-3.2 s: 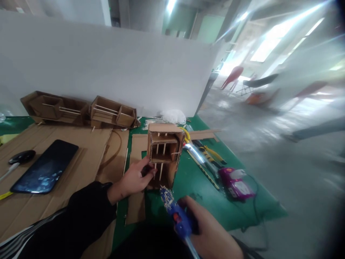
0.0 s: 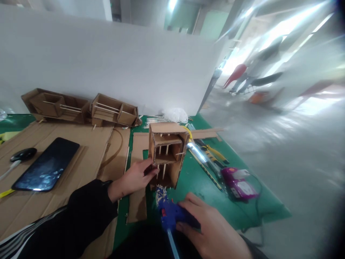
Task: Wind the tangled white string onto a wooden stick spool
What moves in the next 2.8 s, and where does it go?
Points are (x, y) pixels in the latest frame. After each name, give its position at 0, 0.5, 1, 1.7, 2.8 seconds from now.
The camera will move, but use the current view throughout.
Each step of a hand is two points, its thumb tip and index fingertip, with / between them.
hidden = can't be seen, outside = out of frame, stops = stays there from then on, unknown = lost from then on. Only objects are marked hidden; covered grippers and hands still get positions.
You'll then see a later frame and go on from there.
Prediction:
right hand: (179, 218)/(178, 219) (179, 220)/(177, 218) (179, 220)/(176, 217) (179, 219)/(178, 218) (183, 222)/(175, 208)

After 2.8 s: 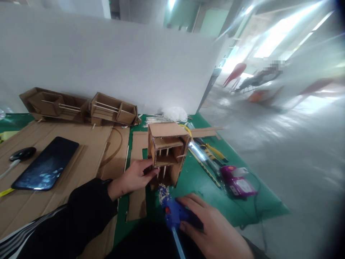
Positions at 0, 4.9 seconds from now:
blue hot glue gun: (176, 212) (246, 150)
right hand: (182, 219)/(174, 205) (266, 195)/(253, 184)

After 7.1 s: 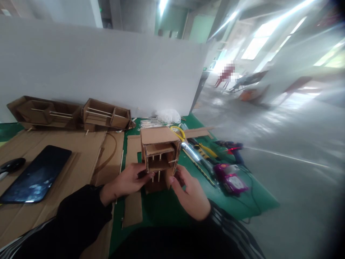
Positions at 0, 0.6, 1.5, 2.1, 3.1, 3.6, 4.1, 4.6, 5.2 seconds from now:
cardboard model with wooden rods: (160, 160) (157, 156) (156, 155) (156, 155) (151, 160) (152, 159) (151, 159) (152, 159) (158, 148)
left hand: (154, 175)/(152, 177) (152, 169)/(155, 167) (152, 167)/(155, 163) (152, 168)/(155, 163) (153, 168)/(153, 168) (152, 167)/(151, 173) (152, 167)/(152, 174) (152, 165)/(151, 173) (146, 169)/(146, 166)
right hand: (172, 176)/(169, 166) (161, 185)/(166, 163) (160, 184)/(166, 162) (161, 185)/(166, 161) (160, 187)/(163, 168) (162, 187)/(164, 166) (167, 168)/(166, 162) (167, 166)/(164, 155) (166, 168)/(166, 159)

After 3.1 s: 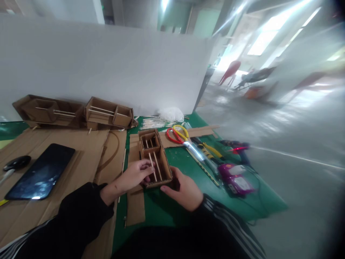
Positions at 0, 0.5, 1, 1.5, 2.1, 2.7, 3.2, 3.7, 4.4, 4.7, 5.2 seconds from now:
cardboard model with wooden rods: (154, 159) (155, 158) (154, 158) (155, 159) (161, 147) (159, 146) (156, 145) (158, 144) (165, 144) (165, 141) (153, 144)
left hand: (156, 167)/(156, 167) (155, 166)/(154, 172) (155, 166)/(154, 173) (155, 164)/(153, 172) (149, 168)/(149, 165) (146, 161)/(148, 162) (146, 160)/(149, 156) (145, 159)/(149, 154) (148, 157)/(151, 154) (142, 152)/(135, 138) (135, 139)/(118, 116)
right hand: (163, 186)/(166, 167) (164, 186)/(167, 165) (170, 168)/(169, 161) (170, 166)/(167, 154) (170, 168)/(169, 159) (165, 167)/(165, 162) (164, 168)/(165, 162) (164, 167)/(164, 160) (181, 148)/(172, 123) (190, 148)/(188, 132) (170, 178)/(171, 153)

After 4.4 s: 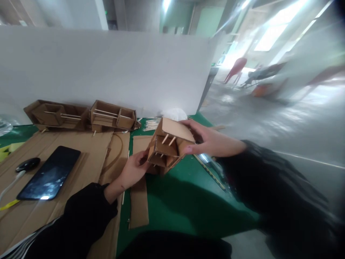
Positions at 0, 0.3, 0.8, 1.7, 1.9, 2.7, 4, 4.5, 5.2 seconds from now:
cardboard model with wooden rods: (168, 147) (167, 144) (156, 147) (155, 150) (155, 150) (146, 145) (114, 131) (94, 127) (84, 128)
left hand: (151, 159)/(154, 157) (144, 155)/(137, 140) (137, 142)/(121, 120) (151, 127)/(160, 119) (152, 128)/(160, 122) (133, 125)/(142, 117) (102, 125)/(93, 106) (83, 120)/(69, 101) (82, 143)/(40, 108)
right hand: (184, 151)/(175, 125) (193, 151)/(191, 135) (173, 181)/(174, 155) (176, 155)/(175, 152) (164, 144)/(163, 142) (158, 144)/(158, 144) (179, 146)/(181, 155) (173, 130)/(173, 128) unknown

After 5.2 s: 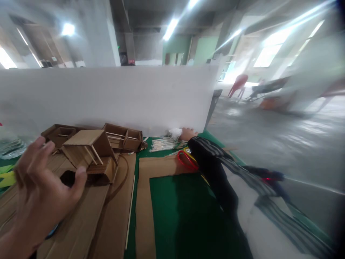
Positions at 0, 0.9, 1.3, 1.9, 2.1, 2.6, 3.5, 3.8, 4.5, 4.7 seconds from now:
tangled white string: hidden (171, 230) (170, 225) (163, 211) (161, 217) (165, 218) (162, 216) (162, 218) (165, 213) (164, 215)
wooden stick spool with white string: hidden (168, 197) (169, 191) (163, 178) (164, 179) (155, 175) (157, 186) (158, 190) (150, 184) (152, 185)
left hand: (87, 176)/(52, 151) (163, 195)/(167, 191) (166, 192)/(168, 191) (157, 187)/(157, 175) (158, 190)/(160, 174) (151, 190)/(155, 180) (164, 198)/(162, 190) (165, 205)/(160, 192) (159, 196)/(156, 191) (162, 197)/(158, 193)

